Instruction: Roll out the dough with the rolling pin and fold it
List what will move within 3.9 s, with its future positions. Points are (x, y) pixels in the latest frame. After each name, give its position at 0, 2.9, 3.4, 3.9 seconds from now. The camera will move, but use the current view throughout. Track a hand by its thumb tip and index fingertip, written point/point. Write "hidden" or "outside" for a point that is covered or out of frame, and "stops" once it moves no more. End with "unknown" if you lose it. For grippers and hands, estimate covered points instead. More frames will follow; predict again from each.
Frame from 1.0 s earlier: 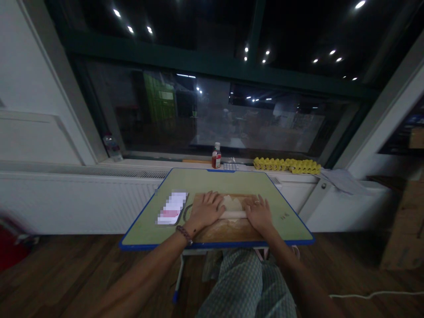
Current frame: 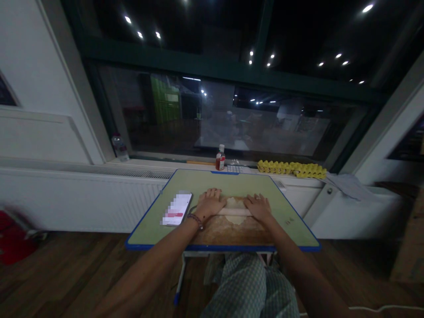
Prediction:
left hand: (225, 200)/(220, 194) (225, 195)/(220, 193) (223, 192)/(220, 193) (223, 190)/(220, 191)
right hand: (247, 204)/(245, 201) (245, 197)/(246, 194) (244, 195)/(244, 195) (246, 189)/(245, 190)

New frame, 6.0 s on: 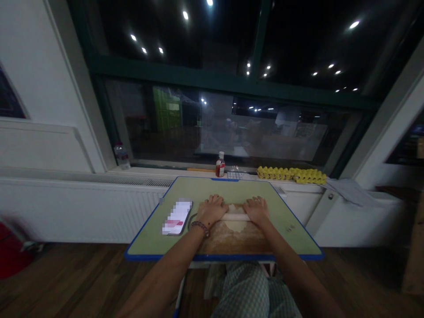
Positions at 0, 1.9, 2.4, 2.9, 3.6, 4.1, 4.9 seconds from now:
wooden rolling pin: (235, 217) (233, 211) (234, 212) (234, 215) (235, 222) (234, 216) (250, 208)
left hand: (226, 205)/(223, 203) (229, 198)/(225, 196) (230, 202)/(225, 198) (231, 206)/(228, 198) (232, 214)/(233, 205) (230, 209)/(230, 199) (239, 234)/(236, 217)

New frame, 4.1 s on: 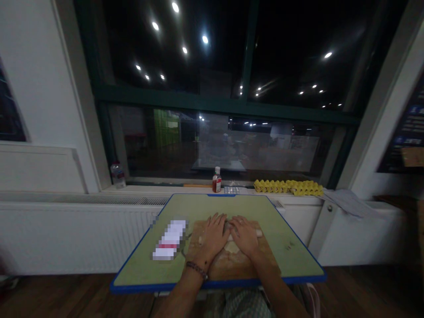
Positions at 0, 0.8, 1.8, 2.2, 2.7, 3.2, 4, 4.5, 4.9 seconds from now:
wooden rolling pin: (231, 236) (247, 226) (248, 229) (248, 229) (248, 229) (247, 230) (248, 230) (247, 229) (250, 226)
flat sheet of dough: (231, 242) (231, 242) (233, 237) (233, 238) (234, 236) (233, 236) (233, 234) (232, 232) (231, 230)
left hand: (226, 227)/(226, 217) (236, 256)/(233, 237) (239, 252)/(234, 237) (238, 249)/(234, 236) (240, 248)/(236, 238) (240, 246)/(238, 235) (241, 247)/(236, 241) (240, 244)/(240, 235) (240, 244)/(238, 240)
right hand: (232, 228)/(229, 224) (242, 227)/(243, 221) (243, 228)/(245, 222) (243, 228)/(245, 222) (245, 230)/(244, 224) (245, 231)/(244, 225) (245, 231)/(245, 226) (246, 230)/(245, 226) (247, 226)/(247, 222)

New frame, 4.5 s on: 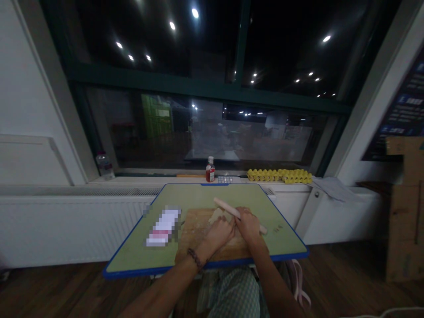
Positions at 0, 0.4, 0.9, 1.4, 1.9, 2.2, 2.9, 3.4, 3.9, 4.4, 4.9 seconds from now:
wooden rolling pin: (239, 216) (242, 212) (242, 212) (244, 210) (243, 212) (242, 212) (241, 213) (240, 213) (225, 221) (225, 218) (226, 225)
flat sheet of dough: (224, 218) (223, 216) (224, 215) (222, 230) (226, 232) (225, 231) (224, 224) (220, 225) stops
left hand: (231, 228)/(232, 221) (231, 229)/(230, 226) (222, 214)/(223, 220) (219, 216)/(220, 217) (231, 238)/(229, 221) (231, 237)/(228, 221) (229, 222)/(223, 212) (229, 243)/(222, 226) (227, 260)/(221, 237) stops
right hand: (237, 216)/(237, 213) (239, 213)/(239, 208) (239, 212)/(239, 207) (240, 210)/(240, 206) (240, 211)/(240, 206) (239, 213)/(239, 207) (238, 213)/(238, 210) (236, 214)/(236, 209) (223, 223)/(218, 214) (219, 210)/(218, 207) (221, 228)/(218, 215)

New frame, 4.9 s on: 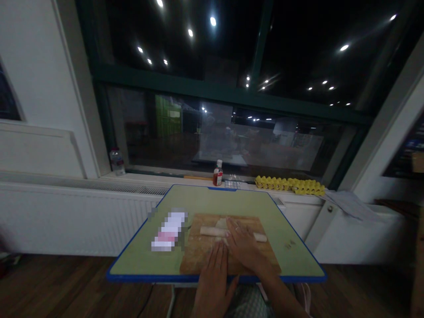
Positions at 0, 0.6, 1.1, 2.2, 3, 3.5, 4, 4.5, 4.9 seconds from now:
wooden rolling pin: (233, 234) (232, 233) (232, 226) hidden (244, 213) stops
flat sheet of dough: (225, 233) (225, 233) (225, 233) (225, 233) (230, 234) (233, 237) (230, 233) (227, 230) (228, 230)
left hand: (234, 275)/(228, 247) (234, 275)/(227, 248) (232, 276)/(228, 248) (233, 276)/(228, 249) (231, 249)/(225, 224) (234, 254)/(229, 223) (231, 247)/(225, 225) (230, 241)/(222, 224) (230, 242)/(225, 228)
right hand: (228, 237)/(225, 222) (229, 232)/(224, 221) (228, 216)/(227, 208) unknown

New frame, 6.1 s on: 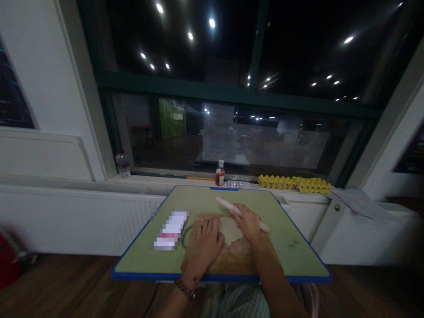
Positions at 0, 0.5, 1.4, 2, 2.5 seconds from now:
wooden rolling pin: (243, 215) (231, 223) (230, 226) (230, 223) (229, 218)
left hand: (218, 235)/(220, 225) (216, 234)/(213, 223) (225, 239)/(222, 220) (225, 228)/(222, 217) (225, 208)/(221, 204)
right hand: (234, 212)/(234, 207) (223, 224)/(222, 218) (228, 218)/(227, 212) (229, 214)/(227, 209) (231, 204)/(235, 199)

